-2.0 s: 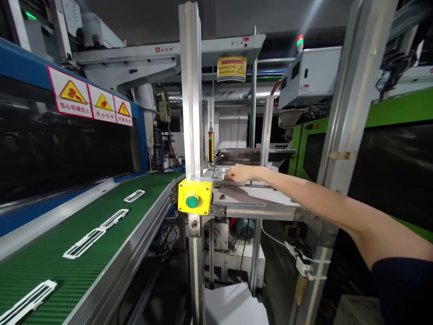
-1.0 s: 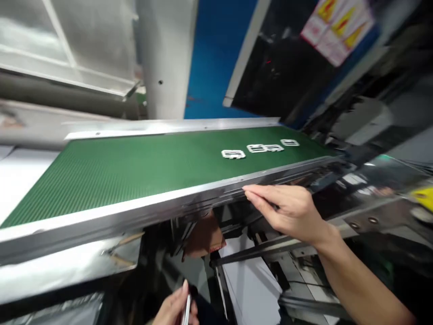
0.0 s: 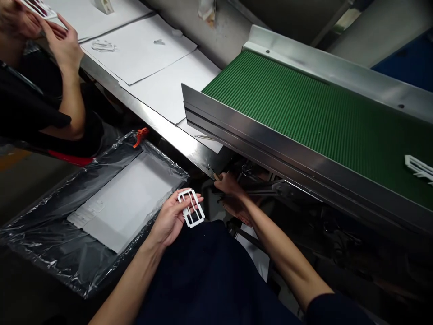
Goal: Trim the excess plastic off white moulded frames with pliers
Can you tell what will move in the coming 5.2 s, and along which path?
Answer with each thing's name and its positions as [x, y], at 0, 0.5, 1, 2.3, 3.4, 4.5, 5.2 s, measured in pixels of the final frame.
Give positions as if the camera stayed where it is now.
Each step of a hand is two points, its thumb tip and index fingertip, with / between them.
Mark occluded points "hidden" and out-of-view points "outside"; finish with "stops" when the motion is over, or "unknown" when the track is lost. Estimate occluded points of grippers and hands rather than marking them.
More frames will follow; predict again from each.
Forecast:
white moulded plastic frame: [191, 208] [219, 202] [226, 204] [229, 220] [224, 222] [226, 252] [225, 250]
beige-handled cutting pliers: [214, 176] [239, 191] [252, 196] [250, 190] [249, 197] [232, 215] [230, 213]
left hand: [193, 197]/[192, 191] [219, 189]/[219, 181] [224, 218]/[223, 215] [220, 229]/[218, 220] [211, 232]/[205, 226] [236, 243]/[228, 229] [239, 242]/[229, 223]
right hand: [216, 183]/[217, 180] [226, 204]/[231, 202] [239, 205]/[241, 204] [242, 204]/[244, 200] [240, 210]/[241, 205] [232, 229]/[232, 226] [232, 228]/[230, 224]

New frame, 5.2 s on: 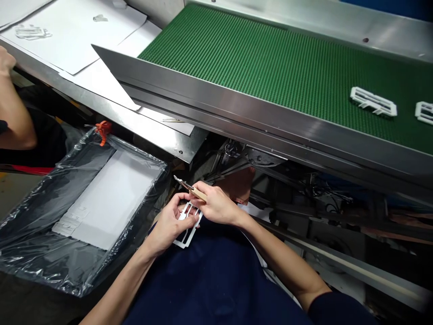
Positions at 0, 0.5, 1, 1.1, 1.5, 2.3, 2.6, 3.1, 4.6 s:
white moulded plastic frame: [187, 225] [186, 226] [188, 220] [188, 218] [182, 199] [190, 173] [194, 173] [193, 173] [192, 183]
beige-handled cutting pliers: [191, 189] [189, 190] [203, 181] [204, 180] [213, 170] [223, 164] [229, 165] [225, 166] [221, 175]
left hand: [201, 215]/[194, 199] [200, 216]/[193, 200] [197, 207]/[191, 193] [195, 207]/[193, 193] [189, 195]/[184, 184] [195, 168]/[198, 162] [192, 157]/[192, 161] [194, 158]/[193, 161] [184, 165]/[182, 171]
right hand: [194, 202]/[193, 199] [195, 203]/[191, 201] [196, 195]/[198, 193] [196, 194]/[198, 190] [200, 184]/[203, 181] [205, 180]/[210, 176] [207, 181]/[213, 176] [206, 181]/[212, 177] [204, 190]/[209, 184]

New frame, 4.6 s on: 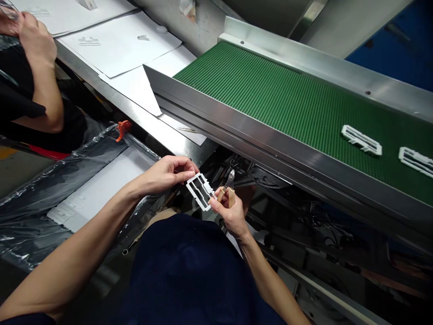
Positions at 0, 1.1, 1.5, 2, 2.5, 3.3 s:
white moulded plastic frame: [202, 191] [195, 250] [196, 253] [196, 234] [195, 230] [196, 223]
beige-handled cutting pliers: [228, 189] [220, 228] [221, 228] [239, 215] [227, 219] [239, 206]
left hand: [198, 174]/[195, 179] [197, 225]/[193, 232] [202, 228]/[198, 234] [203, 212]/[211, 210] [204, 203]/[218, 212] [205, 201]/[215, 205]
right hand: [211, 200]/[216, 195] [236, 238]/[228, 228] [235, 229]/[239, 231] [244, 223]/[242, 222] [233, 228]/[231, 216] [231, 212]/[237, 221]

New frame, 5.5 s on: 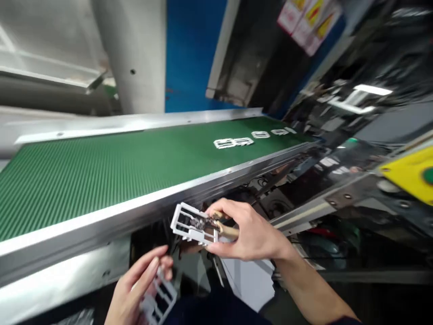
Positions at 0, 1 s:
white moulded plastic frame: [158, 299] [174, 307]
beige-handled cutting pliers: [214, 225] [224, 238]
white moulded plastic frame: [194, 225] [189, 249]
left hand: [157, 263]/[163, 251] [179, 265]/[179, 263]
right hand: [212, 239]/[211, 213] [209, 249]/[213, 243]

